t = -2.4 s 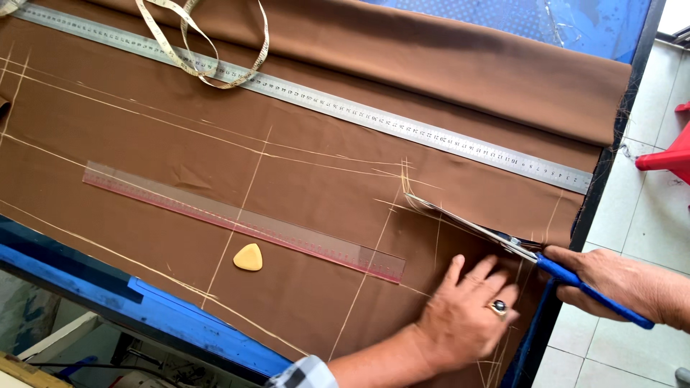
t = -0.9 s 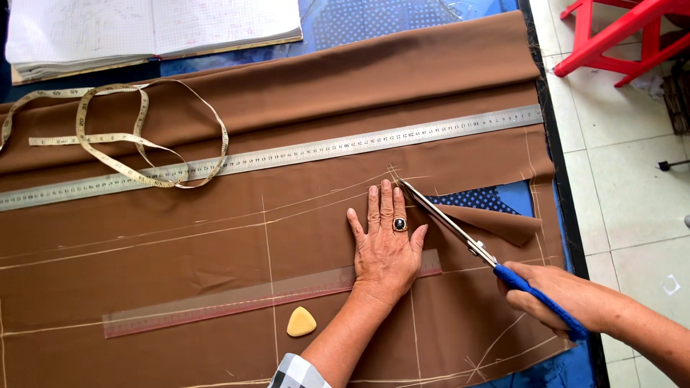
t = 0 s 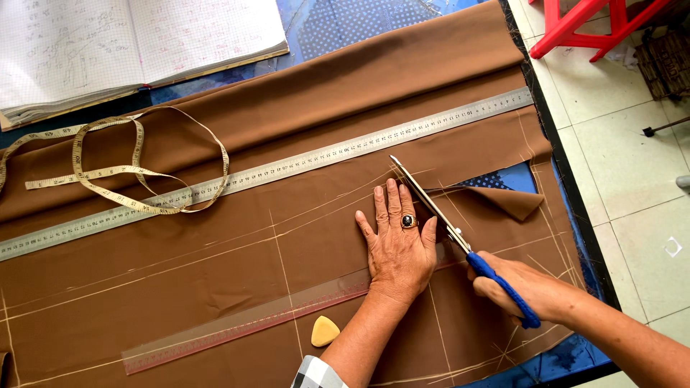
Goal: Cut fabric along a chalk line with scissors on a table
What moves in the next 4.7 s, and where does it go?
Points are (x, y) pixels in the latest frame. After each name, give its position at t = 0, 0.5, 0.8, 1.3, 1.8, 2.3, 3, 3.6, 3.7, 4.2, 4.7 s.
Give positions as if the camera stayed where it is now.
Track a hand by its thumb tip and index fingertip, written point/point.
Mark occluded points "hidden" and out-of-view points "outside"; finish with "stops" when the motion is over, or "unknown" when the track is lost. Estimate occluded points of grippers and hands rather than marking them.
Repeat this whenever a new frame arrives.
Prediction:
blue-handled scissors: (466, 248) (460, 248) (460, 249) (512, 193) (478, 132) (478, 128) (456, 143) (448, 143) (446, 144) (421, 156) (401, 172)
right hand: (480, 284)/(479, 289) (474, 280)/(477, 285) (477, 283)/(477, 288) (548, 218)/(531, 221) (529, 127)/(492, 129) (525, 123)/(497, 120) (502, 144)/(470, 142) (484, 138)/(472, 136) (486, 137)/(474, 140) (462, 161)/(445, 151) (444, 177)/(430, 171)

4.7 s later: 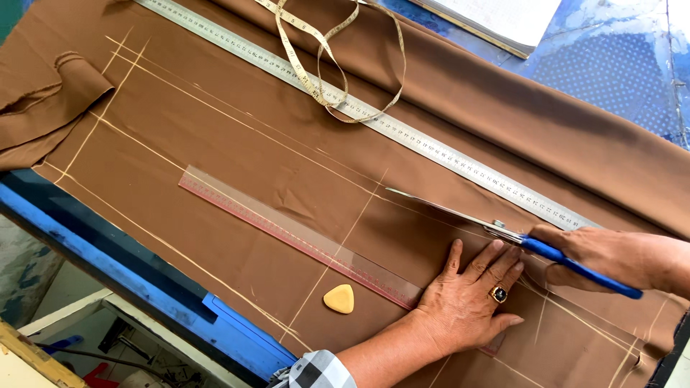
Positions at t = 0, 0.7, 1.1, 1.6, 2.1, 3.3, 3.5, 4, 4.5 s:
blue-handled scissors: (515, 238) (483, 222) (482, 227) (451, 210) (420, 197) (363, 169) (362, 164) (328, 150) (313, 143)
left hand: (520, 321)/(522, 263) (520, 321)/(521, 265) (482, 328)/(486, 282) (321, 200)/(265, 132) (322, 202)/(262, 132) (321, 200)/(257, 128) (314, 198)/(259, 130) (305, 193)/(257, 130) (225, 126)/(164, 80)
right hand: (554, 279)/(542, 261) (507, 265)/(504, 250) (506, 259)/(504, 252) (478, 244)/(475, 237) (442, 233)/(447, 224) (386, 198)/(384, 197) (378, 193)/(380, 190) (336, 176)/(341, 178) (319, 172)/(328, 174)

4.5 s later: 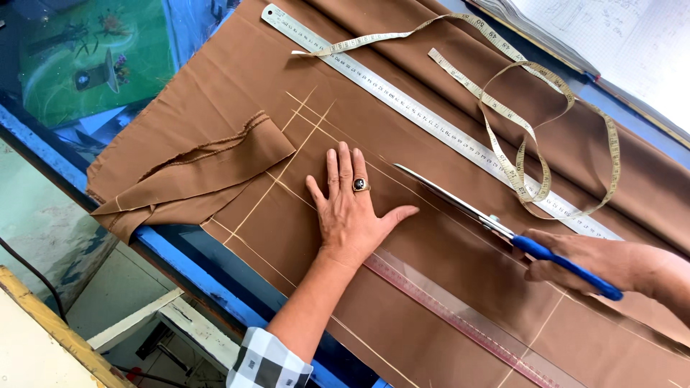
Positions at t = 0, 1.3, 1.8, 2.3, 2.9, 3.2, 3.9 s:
blue-handled scissors: (507, 234) (442, 192) (433, 184) (406, 170) (378, 155) (381, 158) (384, 159)
left hand: (414, 205)/(356, 150) (420, 214)/(353, 148) (403, 200)/(340, 139) (363, 167)/(298, 109) stops
right hand: (526, 273)/(520, 268) (456, 227)/(464, 232) (457, 209)/(464, 217) (423, 196)/(427, 207) (391, 185)/(399, 193) (391, 184)/(406, 191) (399, 185)/(408, 192)

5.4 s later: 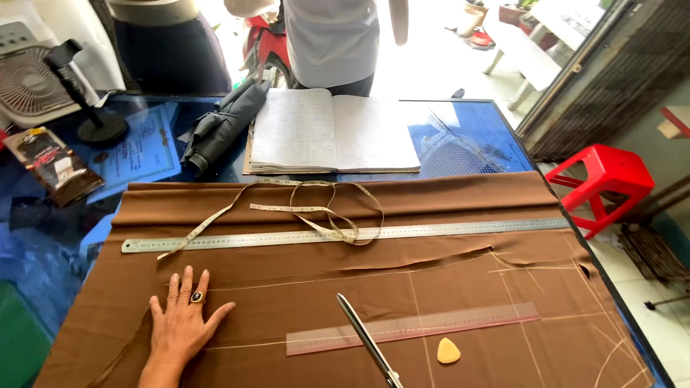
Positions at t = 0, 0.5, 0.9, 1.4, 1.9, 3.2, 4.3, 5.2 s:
left hand: (228, 303)/(202, 269) (193, 336)/(182, 288) (158, 362)/(157, 320) (133, 370)/(142, 356) outside outside outside (162, 377)/(182, 291)

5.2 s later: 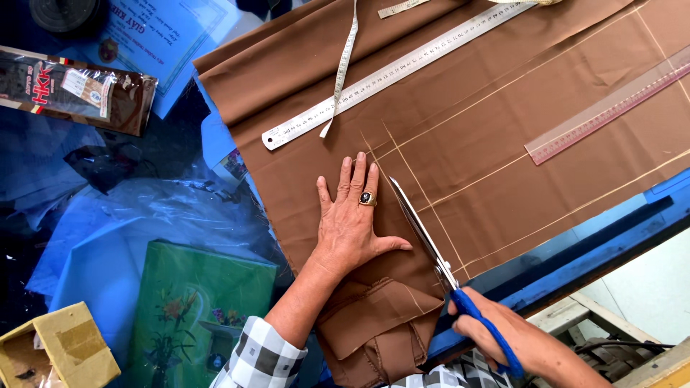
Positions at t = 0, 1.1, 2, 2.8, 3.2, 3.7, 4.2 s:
blue-handled scissors: (450, 278) (434, 248) (426, 241) (458, 326) (473, 322) (533, 349) (532, 343)
brown chalk-marked fabric: (474, 124) (474, 124) (474, 124) (520, 107) (536, 100) (517, 102) (539, 98)
left hand: (412, 248)/(374, 165) (407, 237)/(372, 154) (391, 199)/(362, 128) (357, 198)/(363, 154) (337, 283)/(351, 278) (218, 166)/(185, 132) (465, 252)/(454, 197)
right hand: (457, 322)/(452, 321) (443, 280)/(443, 289) (439, 277)/(434, 285) (480, 371)/(466, 362) (478, 361)/(466, 355) outside/(510, 387) (518, 380)/(507, 372)

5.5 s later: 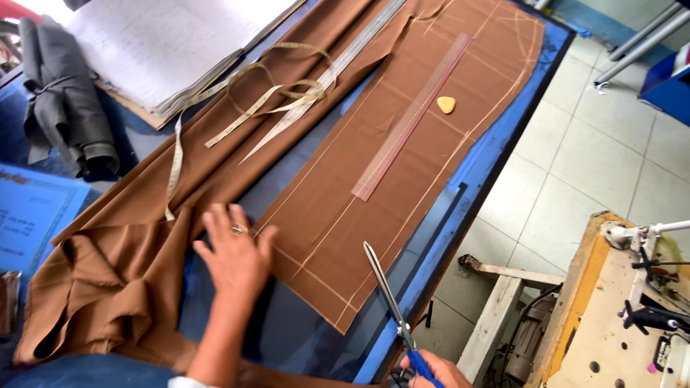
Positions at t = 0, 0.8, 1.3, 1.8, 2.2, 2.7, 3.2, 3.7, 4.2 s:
blue-handled scissors: (406, 336) (507, 245) (511, 169) (495, 117) (396, 0) outside (274, 11) outside outside
brown chalk-marked fabric: (313, 151) (341, 121) (359, 103) stops
right hand: (408, 366)/(402, 368) (502, 283)/(489, 282) (509, 209)/(495, 208) (492, 149)/(489, 144) (405, 38)/(402, 30) (299, 22)/(302, 5) (303, 24)/(287, 8) (403, 22)/(394, 20) (402, 19)/(408, 21)

